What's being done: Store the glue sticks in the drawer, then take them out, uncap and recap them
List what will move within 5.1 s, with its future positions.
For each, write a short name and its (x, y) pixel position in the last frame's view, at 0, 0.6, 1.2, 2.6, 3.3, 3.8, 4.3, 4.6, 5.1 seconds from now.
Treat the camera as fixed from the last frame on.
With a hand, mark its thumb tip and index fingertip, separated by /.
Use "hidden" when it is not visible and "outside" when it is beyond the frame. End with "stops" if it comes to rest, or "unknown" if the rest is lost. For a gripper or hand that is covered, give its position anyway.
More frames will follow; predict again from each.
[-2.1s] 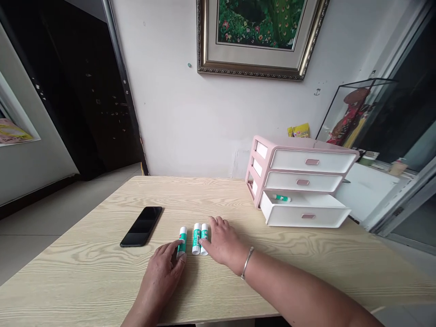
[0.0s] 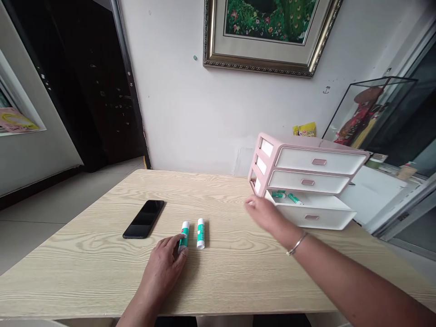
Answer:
white bottom drawer with pink handle: (311, 214) (311, 214) (311, 214) hidden (296, 202) stops
green and white glue stick: (184, 236) (189, 232) (269, 195) hidden hidden hidden hidden hidden hidden
green and white glue stick: (200, 233) (193, 229) hidden hidden hidden hidden hidden hidden hidden
left hand: (184, 247)/(187, 236) (181, 251)/(185, 240) (185, 251)/(186, 245) unknown
right hand: (242, 208)/(242, 204) (191, 246)/(193, 230) (276, 201)/(267, 192) unknown

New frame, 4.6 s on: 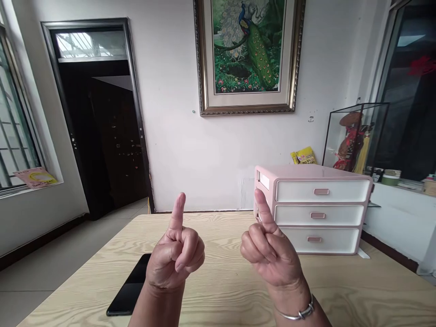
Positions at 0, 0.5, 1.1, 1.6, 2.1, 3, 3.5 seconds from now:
left hand: (189, 245)/(184, 195) (191, 235)/(188, 199) (193, 237)/(187, 196) (191, 235)/(183, 197) (191, 234)/(183, 197) (188, 230)/(182, 198) (187, 233)/(180, 200)
right hand: (259, 231)/(254, 191) (242, 228)/(240, 193) (245, 227)/(246, 194) (247, 225)/(248, 193) (246, 223)/(247, 192) (246, 220)/(245, 192) (244, 220)/(243, 192)

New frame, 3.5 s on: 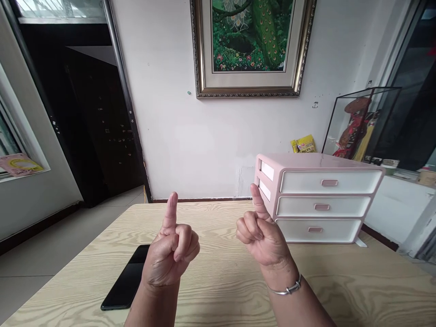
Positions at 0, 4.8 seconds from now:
left hand: (185, 233)/(176, 194) (184, 318)/outside

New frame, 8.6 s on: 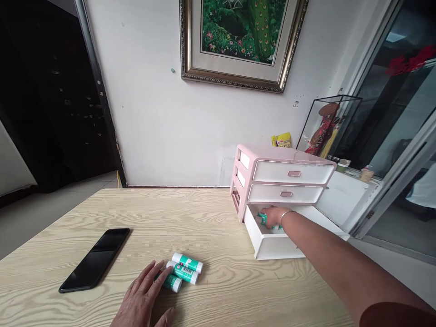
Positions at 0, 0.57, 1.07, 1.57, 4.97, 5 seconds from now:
green and white glue stick: hidden (262, 221) (269, 218) (247, 243) (203, 262) (203, 262)
green and white glue stick: hidden (261, 217) (265, 211) (244, 228) (204, 252) (204, 252)
green and white glue stick: hidden hidden hidden (282, 232) (272, 215) (267, 224)

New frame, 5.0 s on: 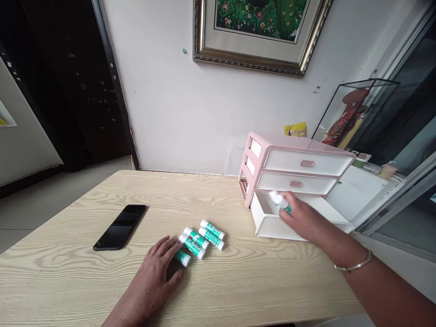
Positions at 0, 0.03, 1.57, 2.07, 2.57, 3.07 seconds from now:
white bottom drawer with pink handle: (301, 221) (301, 221) (302, 223) (295, 213) (285, 205) (286, 204)
green and white glue stick: (281, 202) (275, 209) (214, 276) stops
green and white glue stick: (285, 202) (279, 208) (213, 263) stops
left hand: (177, 267)/(184, 242) (177, 267)/(184, 242) (167, 254)/(168, 231) (106, 243)/(131, 226) (103, 245)/(133, 226) (127, 238)/(148, 229)
right hand: (280, 213)/(275, 202) (275, 221)/(269, 209) (290, 234)/(308, 224) (276, 212)/(291, 211) (264, 206)/(275, 194) (267, 214)/(281, 204)

